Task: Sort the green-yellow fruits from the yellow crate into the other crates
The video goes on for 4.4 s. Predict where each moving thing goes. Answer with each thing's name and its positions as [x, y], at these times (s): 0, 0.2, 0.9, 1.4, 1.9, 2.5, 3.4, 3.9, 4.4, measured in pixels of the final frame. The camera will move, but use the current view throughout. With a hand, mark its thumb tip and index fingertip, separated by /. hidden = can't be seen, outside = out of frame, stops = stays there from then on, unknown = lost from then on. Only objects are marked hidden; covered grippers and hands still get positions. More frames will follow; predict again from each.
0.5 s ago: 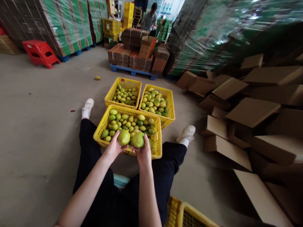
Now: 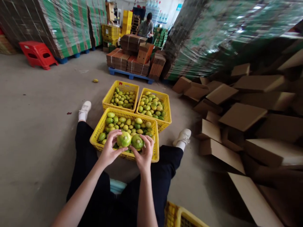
green-yellow lemon: [124, 140] [124, 140] [116, 142] [112, 150] [118, 143] [115, 145] [126, 98] hidden hidden
green lemon: [137, 142] [139, 142] [137, 148] [137, 155] [137, 149] [138, 151] [148, 168] [132, 179] [151, 127]
left hand: [127, 150]/[120, 135] [127, 151]/[121, 135] [112, 133]/[119, 129] [113, 135]/[116, 143] [114, 136]/[120, 135] [113, 137]/[117, 134] [114, 103]/[119, 105] [111, 145]/[110, 149] [111, 144]/[110, 149]
right hand: [131, 147]/[139, 137] [133, 147]/[143, 137] [144, 144]/[139, 137] [144, 153]/[138, 146] [147, 141]/[138, 140] [145, 143]/[138, 140] [152, 158]/[148, 156] [133, 168]/[127, 168] [155, 125]/[153, 124]

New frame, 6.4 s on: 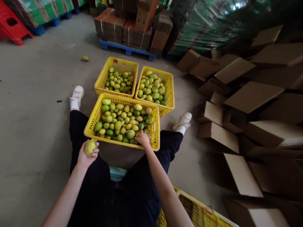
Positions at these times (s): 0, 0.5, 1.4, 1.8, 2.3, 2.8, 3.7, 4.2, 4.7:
half-yellow, half-green lemon: [90, 147] [112, 138] [127, 142] [127, 142] [128, 158] [125, 154] [117, 142] [118, 142] [117, 139]
olive-yellow lemon: [138, 134] [141, 126] [139, 143] [148, 147] [148, 157] [146, 155] [144, 145] stops
left hand: [91, 141]/[95, 139] [110, 131]/[118, 130] [123, 140]/[130, 131] [124, 134]/[125, 130] [127, 149]/[135, 146] [121, 143]/[129, 142] [117, 131]/[123, 130] [116, 131]/[122, 129] [113, 129]/[117, 127]
right hand: [135, 138]/[140, 133] [138, 129]/[143, 119] [133, 144]/[135, 132] [151, 142]/[149, 136] [151, 154]/[148, 148] [152, 151]/[148, 140] [154, 137]/[143, 133] [145, 145]/[142, 134] [150, 135]/[141, 133]

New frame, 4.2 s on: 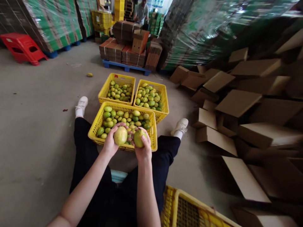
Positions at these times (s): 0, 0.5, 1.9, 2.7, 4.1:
half-yellow, half-green lemon: [120, 135] [119, 134] [119, 136] [118, 132] [120, 151]
olive-yellow lemon: [139, 138] [140, 139] [137, 142] [132, 135] hidden
left hand: [119, 126]/[123, 125] [116, 126]/[119, 124] [118, 124]/[122, 129] [116, 126]/[116, 122] [121, 146]/[124, 146]
right hand: [142, 135]/[140, 129] [146, 129]/[139, 129] [143, 130]/[137, 134] [140, 129]/[137, 128] [139, 157]/[136, 156]

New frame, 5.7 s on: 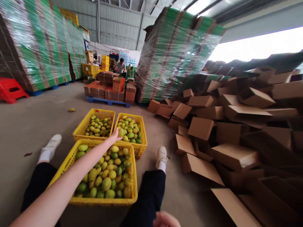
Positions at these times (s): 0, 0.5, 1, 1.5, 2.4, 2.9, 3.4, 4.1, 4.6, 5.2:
large pale green lemon: hidden hidden hidden [89, 176] [85, 170] [78, 176] [78, 199] [84, 160] [95, 151] [98, 145]
small yellow-green lemon: hidden hidden hidden [114, 167] [108, 164] [127, 191] outside [102, 174] [110, 153] [110, 144]
left hand: [119, 129]/[121, 130] [79, 186]/[76, 186] [78, 185]/[78, 186] [91, 170]/[92, 168] [81, 169]/[89, 166] [77, 173]/[84, 171] [80, 190]/[89, 188] [82, 169]/[90, 148] [94, 155]/[95, 145] [97, 147]/[96, 140]

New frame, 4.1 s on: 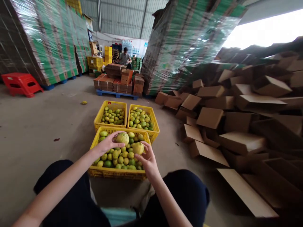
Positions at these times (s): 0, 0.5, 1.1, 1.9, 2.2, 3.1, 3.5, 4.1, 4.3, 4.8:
large pale green lemon: [122, 139] [121, 136] [125, 130] [117, 127] [124, 132] [137, 129] [135, 130] [136, 129] [136, 130] [138, 134]
small yellow-green lemon: [138, 149] [135, 137] [134, 129] [135, 129] [132, 128] [123, 126] [127, 128] [127, 128] [126, 130] [122, 132]
left hand: [123, 145]/[124, 130] [122, 138]/[120, 131] [124, 131]/[122, 127] [115, 122]/[122, 127] [121, 126]/[125, 129] [127, 129]/[123, 122] [129, 132]/[129, 125] [127, 131]/[126, 125] [125, 128]/[125, 129] [121, 129]/[125, 128]
right hand: [135, 155]/[141, 143] [134, 141]/[135, 133] [132, 133]/[134, 126] [134, 131]/[135, 129] [129, 134]/[130, 130] [133, 132]/[138, 127] [132, 134]/[136, 126] [132, 134]/[135, 126] [137, 129]/[134, 128] [141, 128]/[134, 129]

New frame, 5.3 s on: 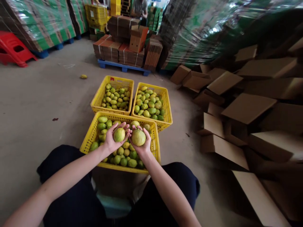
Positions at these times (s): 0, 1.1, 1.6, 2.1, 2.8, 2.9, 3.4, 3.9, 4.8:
large pale green lemon: [138, 137] [141, 137] [153, 135] [140, 140] [141, 139] [153, 107] hidden hidden hidden
small yellow-green lemon: [119, 134] [120, 134] [125, 142] hidden hidden hidden hidden hidden hidden
left hand: [119, 125]/[124, 123] [122, 122]/[124, 126] [125, 139]/[126, 141] unknown
right hand: [142, 128]/[139, 127] [144, 127]/[141, 126] [156, 128]/[154, 125] [141, 132]/[136, 131] [138, 133]/[138, 134] [153, 117]/[151, 117] [138, 146]/[138, 146] [138, 153]/[137, 149] [137, 153]/[136, 145]

